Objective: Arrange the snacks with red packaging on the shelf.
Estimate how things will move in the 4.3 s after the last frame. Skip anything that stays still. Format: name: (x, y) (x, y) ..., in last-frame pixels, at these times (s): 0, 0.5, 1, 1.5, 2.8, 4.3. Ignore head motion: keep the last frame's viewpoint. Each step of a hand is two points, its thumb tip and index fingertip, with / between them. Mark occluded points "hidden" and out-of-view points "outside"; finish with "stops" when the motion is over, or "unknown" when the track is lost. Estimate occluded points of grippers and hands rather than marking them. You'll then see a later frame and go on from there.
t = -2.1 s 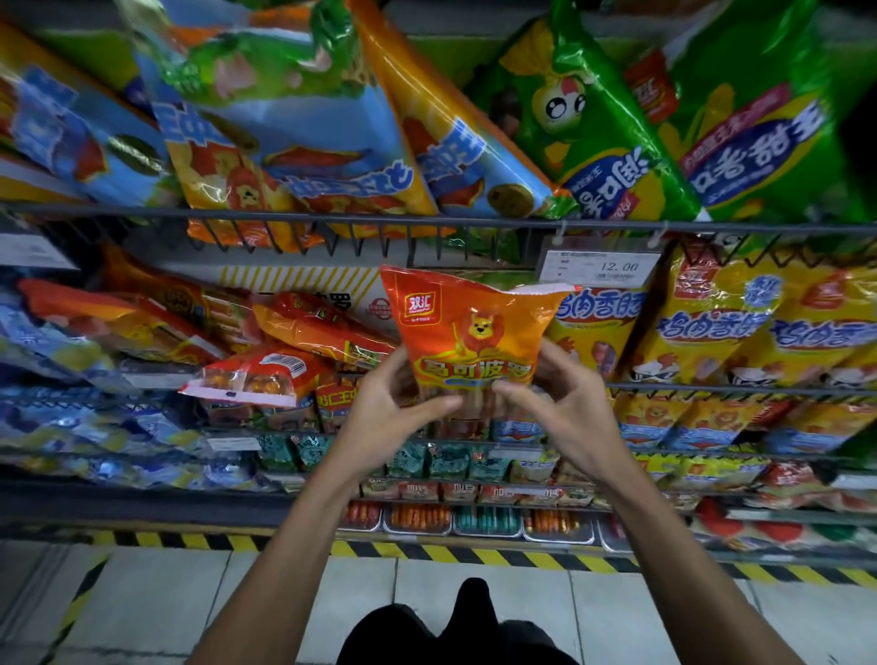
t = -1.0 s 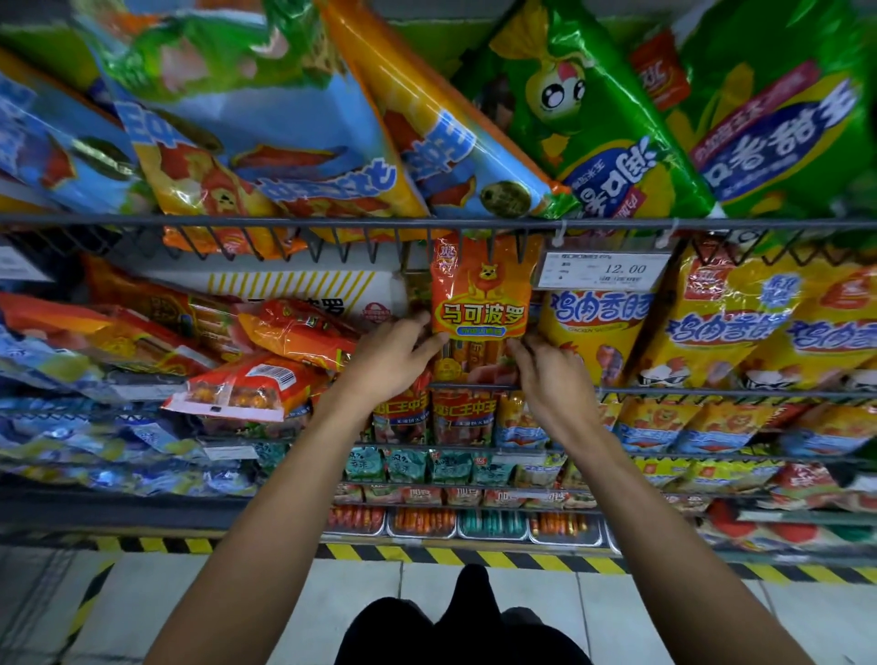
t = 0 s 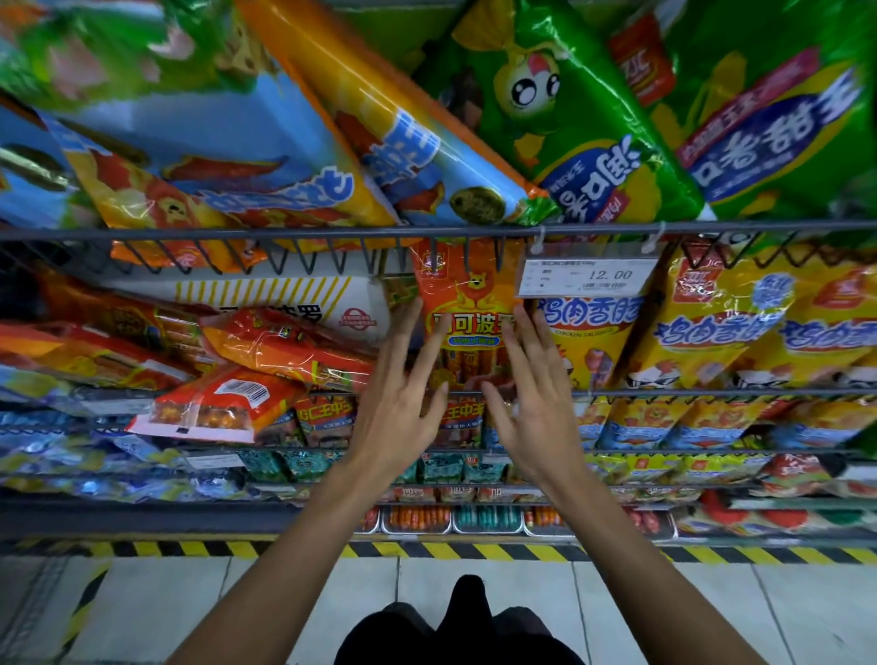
red-orange sausage pack: (290, 350) (290, 350) (290, 350) (246, 352) (363, 337) (347, 316)
left hand: (446, 376)/(439, 311) (432, 392)/(443, 331) (338, 420)/(356, 389) (324, 444)/(341, 413) (333, 353)/(332, 317) (347, 358)/(313, 308)
right hand: (487, 375)/(510, 317) (480, 382)/(515, 317) (469, 386)/(478, 345) (322, 391)/(326, 331) (395, 359)/(408, 343) (412, 366)/(423, 324)

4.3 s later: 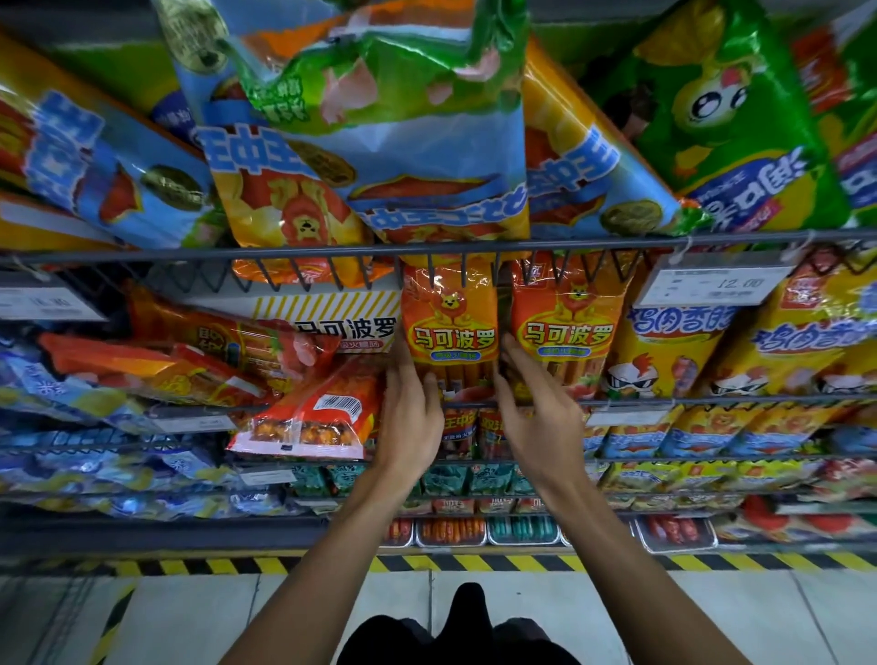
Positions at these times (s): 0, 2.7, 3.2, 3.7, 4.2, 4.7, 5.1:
red-orange sausage pack: (312, 414) (292, 379) (299, 435) (325, 426) (344, 463) (308, 433) (315, 352)
left hand: (430, 370)/(397, 321) (293, 404)/(273, 374) (273, 399)/(281, 366) (276, 436)/(282, 421) (358, 502)/(357, 431) (319, 457)/(314, 424) (308, 387)/(298, 351)
right hand: (501, 377)/(513, 335) (345, 408)/(368, 370) (346, 413)/(346, 370) (389, 435)/(400, 395) (339, 430)/(342, 412) (378, 435)/(393, 367) (353, 394)/(366, 349)

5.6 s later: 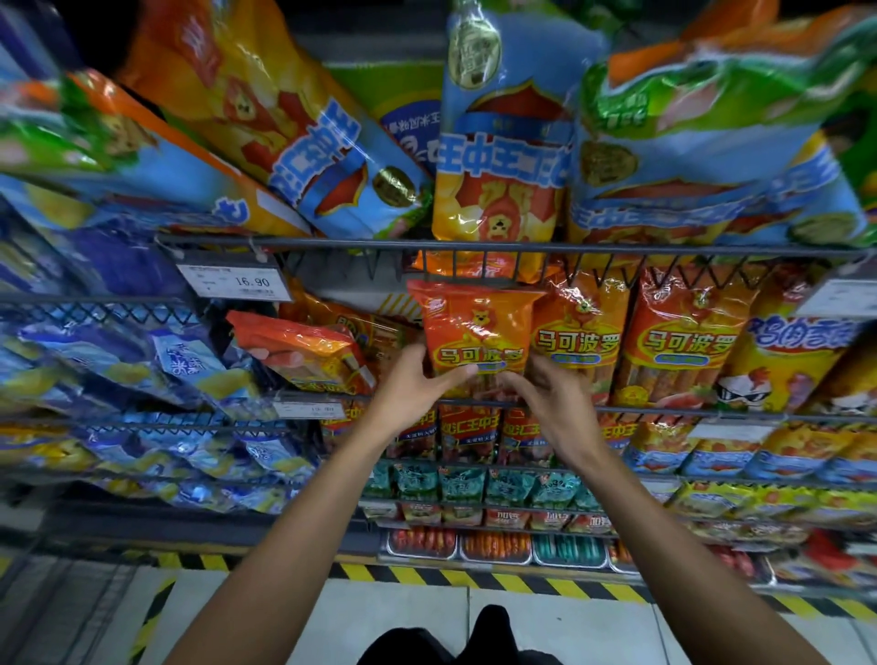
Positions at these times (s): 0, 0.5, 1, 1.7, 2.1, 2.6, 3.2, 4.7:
red-orange sausage pack: (356, 332) (356, 332) (356, 332) (356, 332) (356, 332) (356, 332) (347, 353) (389, 328)
left hand: (477, 364)/(466, 341) (462, 356)/(439, 337) (454, 340)/(442, 324) (518, 362)/(518, 304) (475, 382)/(491, 343) (377, 418)/(383, 368) (344, 398)/(336, 341) (360, 336)/(351, 321)
right hand: (505, 375)/(510, 374) (513, 363)/(516, 362) (509, 380)/(524, 332) (543, 362)/(573, 306) (537, 384)/(550, 332) (412, 376)/(406, 332) (370, 340)/(372, 316) (429, 350)/(440, 335)

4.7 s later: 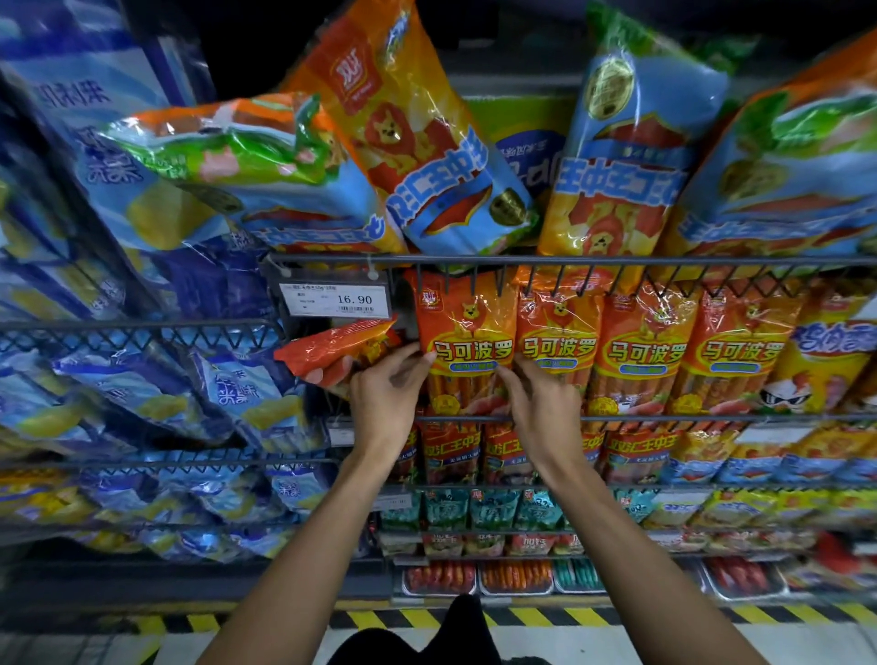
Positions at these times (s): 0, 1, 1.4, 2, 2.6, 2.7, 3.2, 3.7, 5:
red-orange sausage pack: (340, 354) (340, 354) (340, 354) (340, 354) (340, 354) (340, 354) (340, 354) (353, 418) (357, 470)
left hand: (430, 356)/(415, 342) (427, 347)/(419, 354) (465, 403)/(479, 361) (500, 384)/(498, 331) (494, 394)/(494, 338) (495, 396)/(493, 339) (419, 472)/(430, 434) (342, 434)/(316, 385) (356, 485)/(330, 441)
right hand: (501, 367)/(506, 353) (499, 367)/(501, 358) (532, 373)/(545, 336) (518, 368)/(538, 319) (523, 376)/(552, 325) (522, 380)/(552, 325) (468, 428)/(467, 384) (393, 432)/(387, 376) (416, 467)/(426, 412)

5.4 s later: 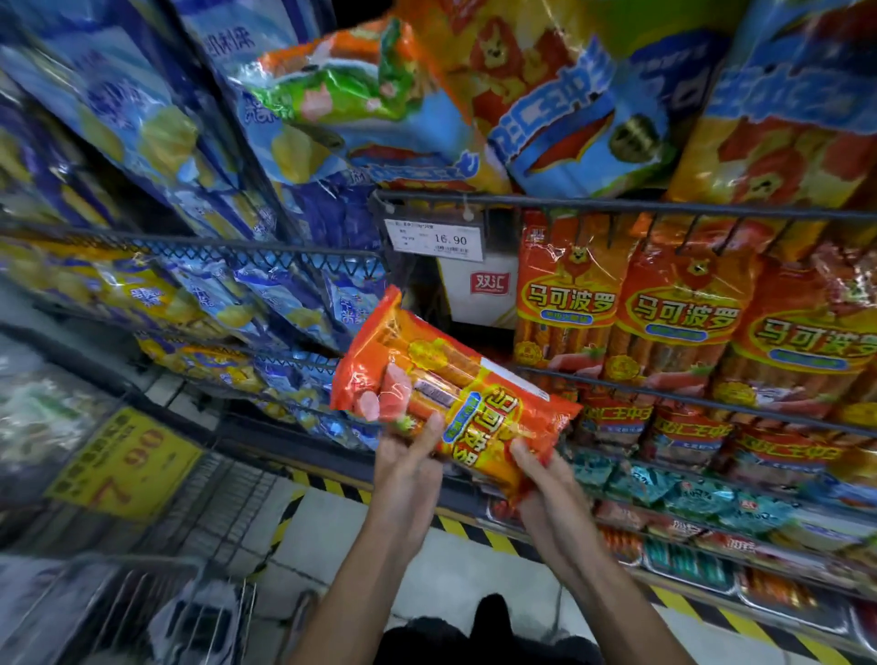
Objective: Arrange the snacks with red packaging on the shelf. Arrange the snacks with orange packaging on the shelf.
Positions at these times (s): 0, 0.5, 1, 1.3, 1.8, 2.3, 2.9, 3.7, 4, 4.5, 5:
red-orange sausage pack: (452, 395) (501, 426) (461, 401) (438, 383) (436, 336) (453, 301) (476, 300) (470, 329) (467, 302) stops
left hand: (453, 411)/(429, 377) (409, 436)/(385, 385) (446, 440)/(457, 386) (431, 408)/(443, 375) (423, 364)/(425, 330) (443, 332)/(431, 289) (463, 319)/(445, 270) (448, 346)/(445, 319) (444, 312)/(436, 283) (442, 293)/(447, 284) (452, 323)/(441, 275)
right hand: (505, 447)/(496, 425) (553, 450)/(563, 415) (465, 407)/(488, 363) (466, 370)/(522, 313) (463, 384)/(473, 343) (474, 334)/(514, 295) (490, 324)/(527, 301) (484, 348)/(511, 330) (489, 304)/(518, 295) (492, 310)/(513, 291) (474, 340)/(494, 297)

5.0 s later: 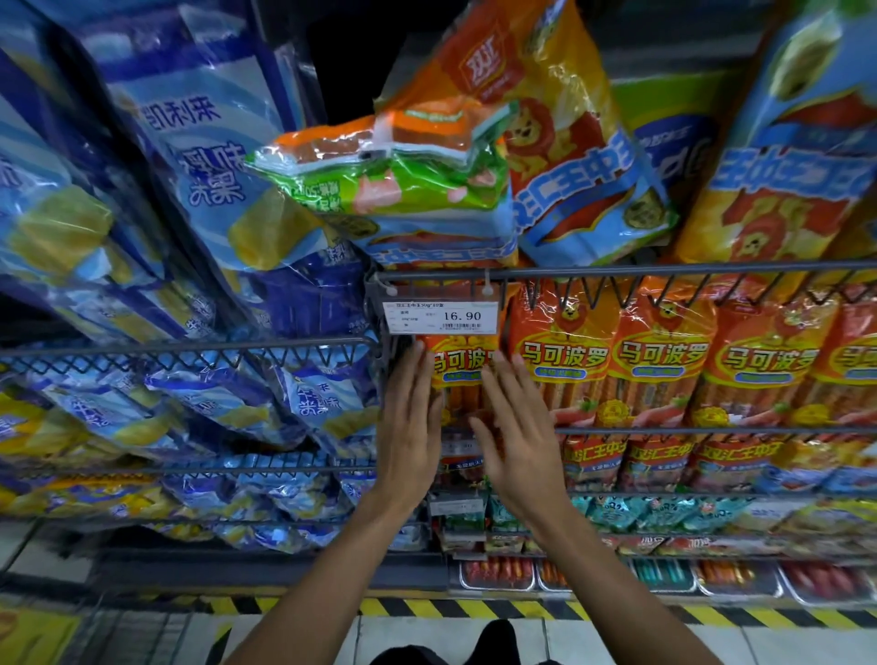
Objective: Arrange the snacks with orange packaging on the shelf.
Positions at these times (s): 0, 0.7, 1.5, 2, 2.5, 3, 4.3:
blue and orange snack bag with green top: (411, 185) (411, 185) (411, 185) (411, 185) (411, 185) (411, 185) (453, 164)
orange and blue snack bag with lion: (551, 140) (551, 140) (551, 140) (551, 140) (551, 140) (551, 140) (631, 115)
left hand: (443, 395)/(426, 347) (438, 375)/(406, 337) (533, 409)/(538, 358) (573, 380)/(579, 324) (600, 377)/(605, 318) (457, 406)/(473, 352) (461, 172)/(401, 96)
right hand: (472, 411)/(489, 362) (475, 394)/(498, 361) (549, 388)/(590, 337) (626, 369)/(660, 315) (613, 365)/(637, 309) (615, 397)/(619, 326) (663, 186)/(744, 39)

